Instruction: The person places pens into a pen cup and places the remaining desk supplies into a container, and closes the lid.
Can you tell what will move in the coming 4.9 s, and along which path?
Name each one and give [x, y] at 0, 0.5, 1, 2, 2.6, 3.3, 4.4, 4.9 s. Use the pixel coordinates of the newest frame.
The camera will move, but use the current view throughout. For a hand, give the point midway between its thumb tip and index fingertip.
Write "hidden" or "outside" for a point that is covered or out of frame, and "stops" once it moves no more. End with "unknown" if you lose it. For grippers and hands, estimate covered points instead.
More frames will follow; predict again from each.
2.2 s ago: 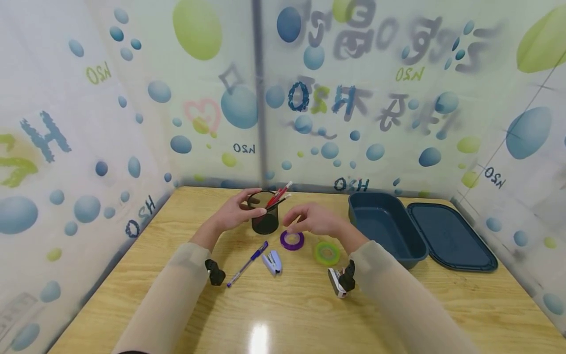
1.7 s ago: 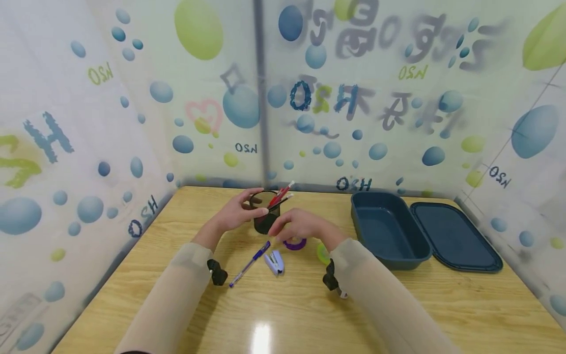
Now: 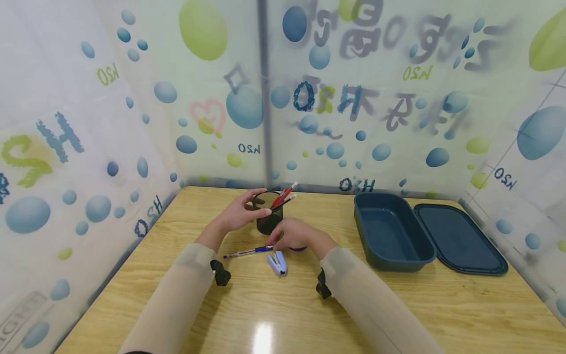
blue pen: [249, 252] [256, 247] [260, 240] [289, 220] [290, 189] [283, 197] [277, 208] [277, 208]
left hand: [263, 200] [263, 200] [264, 200] [263, 200] [263, 200] [263, 200] [264, 200] [252, 189]
right hand: [266, 247] [270, 241] [275, 232] [299, 208] [299, 174] [287, 183] [316, 195] [342, 210]

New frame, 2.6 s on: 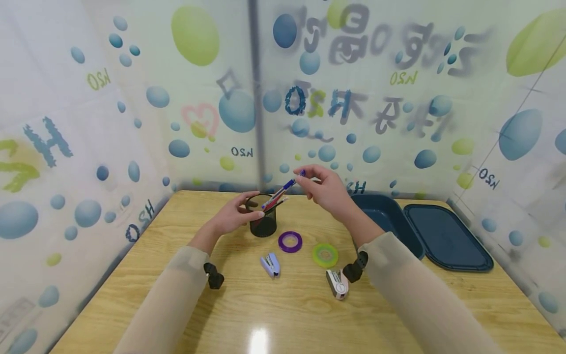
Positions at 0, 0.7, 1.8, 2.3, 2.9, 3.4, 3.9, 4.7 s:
blue pen: [282, 191] [275, 199] [270, 210] stops
left hand: [256, 203] [256, 202] [257, 202] [245, 192] [278, 214] [318, 250] [334, 270] [336, 280]
right hand: [290, 175] [279, 185] [308, 196] [333, 211] [390, 225] [411, 236] [407, 241] [406, 243]

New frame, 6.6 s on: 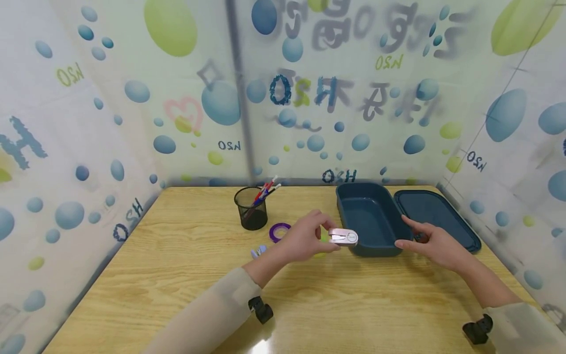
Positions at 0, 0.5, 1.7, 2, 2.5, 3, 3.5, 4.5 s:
pink and white stapler: [343, 237] [353, 215] [361, 215] [362, 217] [357, 225] stops
left hand: [334, 241] [345, 219] [355, 216] [356, 216] [343, 211] [303, 237] [264, 255] [257, 260]

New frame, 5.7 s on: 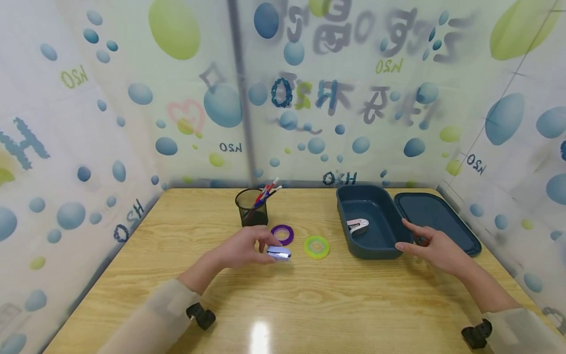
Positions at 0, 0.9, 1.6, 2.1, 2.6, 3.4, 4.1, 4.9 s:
small lavender stapler: [279, 253] [336, 226] [353, 206] [357, 207] [350, 213] stops
left hand: [274, 257] [330, 230] [348, 208] [354, 209] [353, 209] [321, 217] [275, 243] [273, 251]

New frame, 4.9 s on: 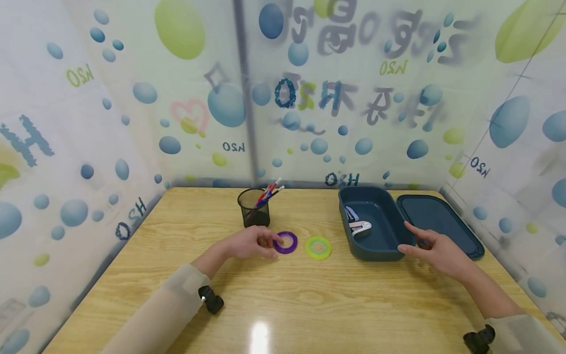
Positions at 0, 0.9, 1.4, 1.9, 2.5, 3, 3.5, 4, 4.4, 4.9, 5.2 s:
purple tape roll: [285, 242] [286, 245] [286, 246] [285, 248] [300, 240] [333, 226] [363, 222] [378, 225] [382, 226] [378, 242] [378, 242]
left hand: [275, 251] [282, 246] [282, 248] [281, 249] [296, 242] [329, 227] [359, 223] [374, 226] [378, 226] [378, 224] [365, 219]

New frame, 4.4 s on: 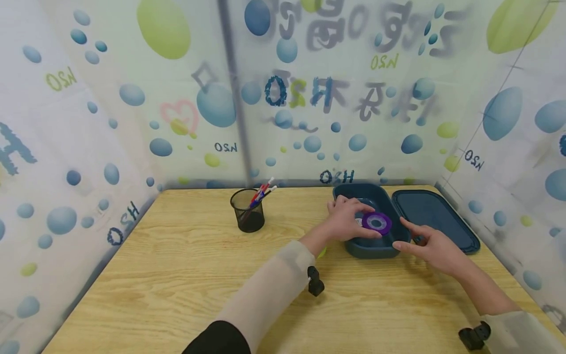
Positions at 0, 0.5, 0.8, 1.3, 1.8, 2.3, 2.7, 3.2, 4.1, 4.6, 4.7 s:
purple tape roll: [377, 223] [373, 240] stops
lime green tape roll: [322, 253] [322, 253] [322, 253] [322, 253] [322, 253] [312, 248] [311, 249] [310, 249] [324, 220] [348, 216] [356, 217]
left hand: [372, 224] [372, 221] [359, 217] [318, 232] [308, 246] [311, 247] [310, 248] [310, 249] [324, 219] [347, 217] [354, 218]

